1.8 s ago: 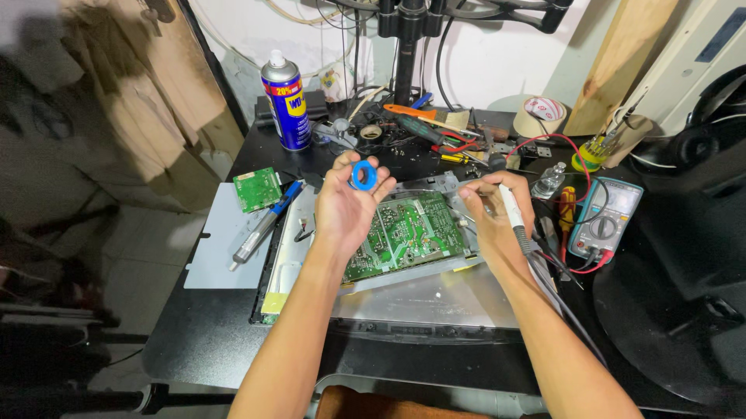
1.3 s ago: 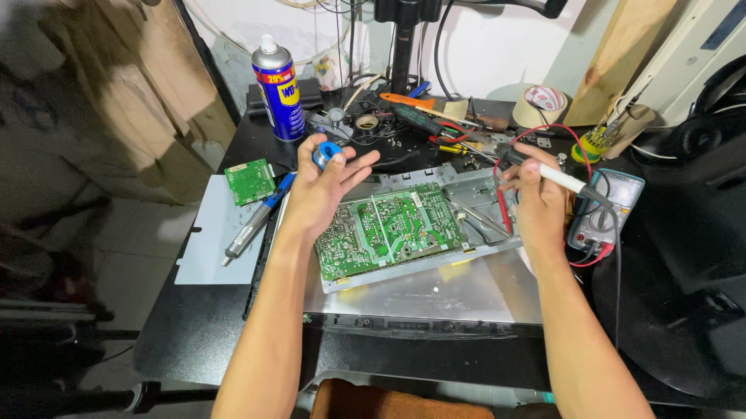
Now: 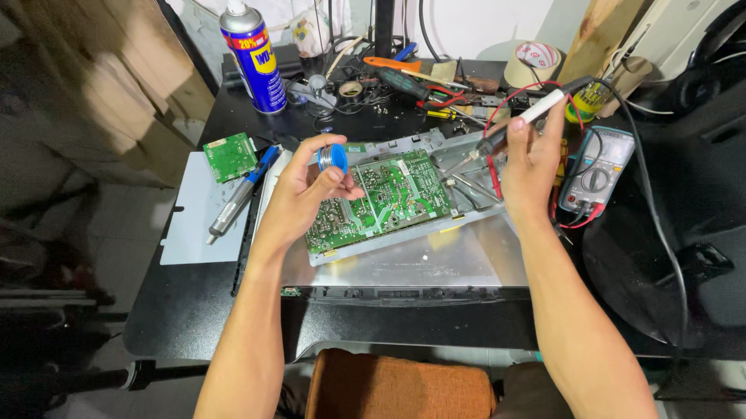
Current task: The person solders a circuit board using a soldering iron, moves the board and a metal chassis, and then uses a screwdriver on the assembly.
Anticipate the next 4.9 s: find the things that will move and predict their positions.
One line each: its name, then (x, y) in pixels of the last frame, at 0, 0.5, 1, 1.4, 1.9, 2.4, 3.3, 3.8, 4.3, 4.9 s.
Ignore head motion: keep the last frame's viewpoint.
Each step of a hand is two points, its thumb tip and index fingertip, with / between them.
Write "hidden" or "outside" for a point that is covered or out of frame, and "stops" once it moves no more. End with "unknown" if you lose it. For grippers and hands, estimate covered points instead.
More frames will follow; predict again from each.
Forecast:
blue spool of solder wire: (332, 158) (346, 161) (355, 163) stops
white-handled soldering iron: (518, 122) (494, 125) (495, 125) (493, 124) stops
left hand: (340, 169)/(343, 141) (355, 175)/(360, 145) (364, 174)/(368, 147) (366, 176)/(370, 146) (367, 177)/(372, 149) (368, 179)/(372, 151) (367, 178)/(371, 149) (367, 179)/(371, 151) (369, 184)/(375, 153) (366, 179)/(369, 148)
right hand: (517, 121)/(559, 95) (490, 129)/(532, 94) (492, 127)/(530, 89) (491, 125)/(526, 87) stops

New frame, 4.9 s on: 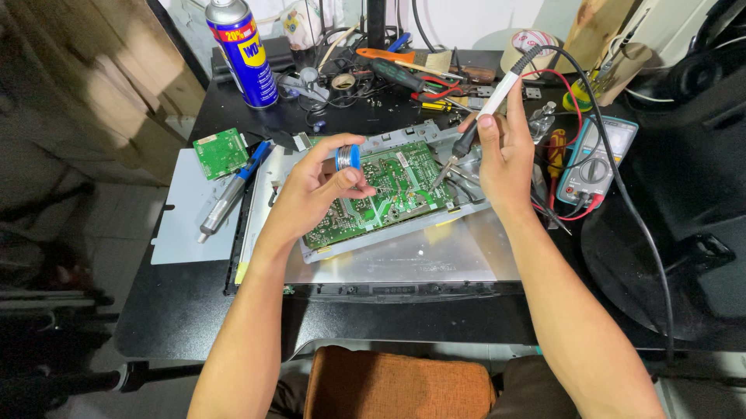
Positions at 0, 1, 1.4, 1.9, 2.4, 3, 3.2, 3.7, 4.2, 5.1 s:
right hand: (484, 115)/(518, 73) (496, 114)/(539, 73) (484, 121)/(534, 79) (480, 123)/(534, 80) (476, 122)/(530, 80) (473, 125)/(528, 84) (473, 124)/(528, 84) (472, 126)/(525, 83) (474, 128)/(530, 86) (471, 133)/(526, 88)

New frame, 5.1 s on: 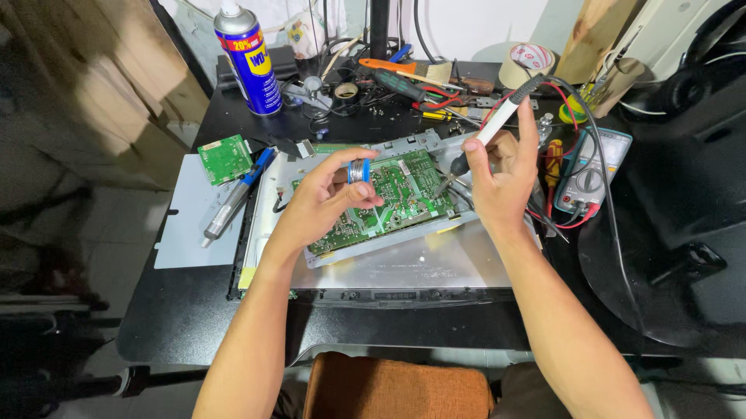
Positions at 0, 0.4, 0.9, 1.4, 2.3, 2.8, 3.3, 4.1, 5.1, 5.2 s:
blue spool of solder wire: (358, 171) (358, 169) (361, 175) (350, 164) (341, 156) (340, 156) (340, 156) (336, 156) stops
white-handled soldering iron: (487, 134) (500, 165) (514, 198) (536, 193) (526, 186) (525, 188) (524, 189) (540, 179) (538, 178) (542, 172)
left hand: (369, 190)/(374, 155) (368, 186)/(374, 153) (370, 193)/(377, 160) (360, 178)/(363, 146) (347, 168)/(351, 138) (348, 167)/(351, 138) (347, 168)/(351, 138) (343, 166)/(347, 135) (341, 160)/(343, 132) (341, 158)/(344, 129)
right hand: (471, 143)/(524, 100) (485, 161)/(524, 124) (499, 181)/(525, 185) (522, 174)/(546, 183) (509, 174)/(536, 171) (508, 175)/(533, 172) (507, 177)/(533, 174) (522, 168)/(551, 164) (520, 169)/(543, 166) (530, 155)/(547, 160)

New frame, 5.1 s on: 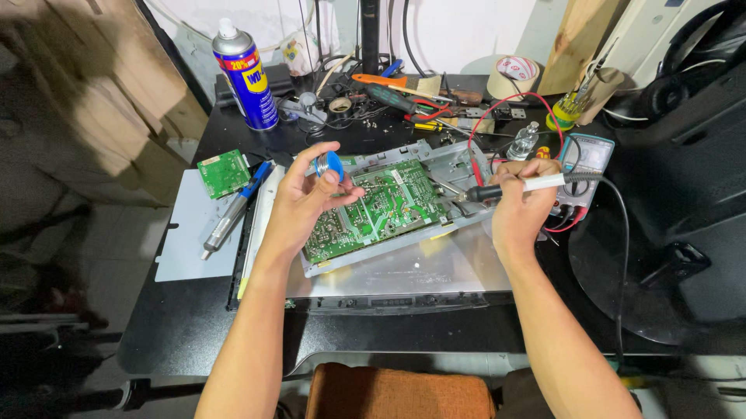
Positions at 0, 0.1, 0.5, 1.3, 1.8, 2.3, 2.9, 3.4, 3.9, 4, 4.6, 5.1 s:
blue spool of solder wire: (329, 166) (328, 164) (327, 133) (332, 132) (337, 134) (339, 135) (335, 133) (309, 126) (321, 125) (328, 129) (338, 133) (340, 134)
white-handled soldering iron: (523, 185) (526, 179) (506, 137) (498, 154) (489, 160) (487, 161) (484, 164) stops
left hand: (335, 173)/(337, 147) (335, 171)/(337, 144) (335, 140)/(337, 117) (340, 140)/(341, 115) (345, 142)/(347, 116) (348, 143)/(349, 117) (344, 141)/(346, 116) (310, 123)/(311, 106) (328, 132)/(327, 107) (337, 135)/(336, 109) (349, 143)/(349, 113) (352, 145)/(350, 115)
right hand: (506, 177)/(527, 173) (514, 164)/(530, 168) (492, 129)/(532, 113) (482, 147)/(513, 139) (473, 152)/(506, 144) (470, 153)/(503, 148) (467, 155)/(500, 146) (468, 157)/(498, 146) (467, 157)/(476, 153) (466, 155)/(472, 153) (466, 155)/(496, 147) (465, 157)/(495, 148)

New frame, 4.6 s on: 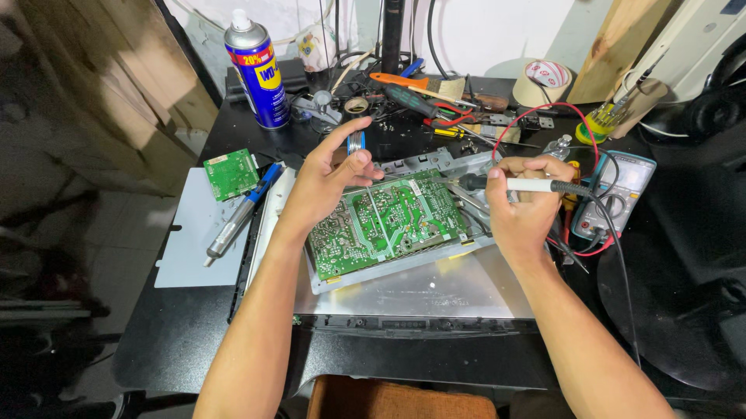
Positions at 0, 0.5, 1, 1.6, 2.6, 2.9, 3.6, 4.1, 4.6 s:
blue spool of solder wire: (356, 143) (357, 145) (351, 142) (347, 140) (339, 137) (339, 137) (326, 129) (325, 155) (347, 172)
white-handled soldering iron: (511, 184) (510, 184) (510, 185) (511, 186) (512, 184) (511, 183) (543, 154) (559, 104) (507, 97)
left hand: (366, 155)/(368, 121) (370, 157)/(369, 123) (362, 153)/(363, 121) (356, 150)/(357, 121) (349, 145)/(348, 117) (349, 145)/(348, 117) (335, 136)/(333, 114) (347, 158)/(328, 156) (363, 175)/(368, 165)
right hand: (494, 173)/(529, 167) (492, 175)/(527, 168) (494, 175)/(498, 178) (492, 170)/(523, 161) (495, 174)/(515, 167) (495, 177)/(496, 179) (531, 153)/(564, 145) (556, 102)/(597, 82) (507, 100)/(524, 67)

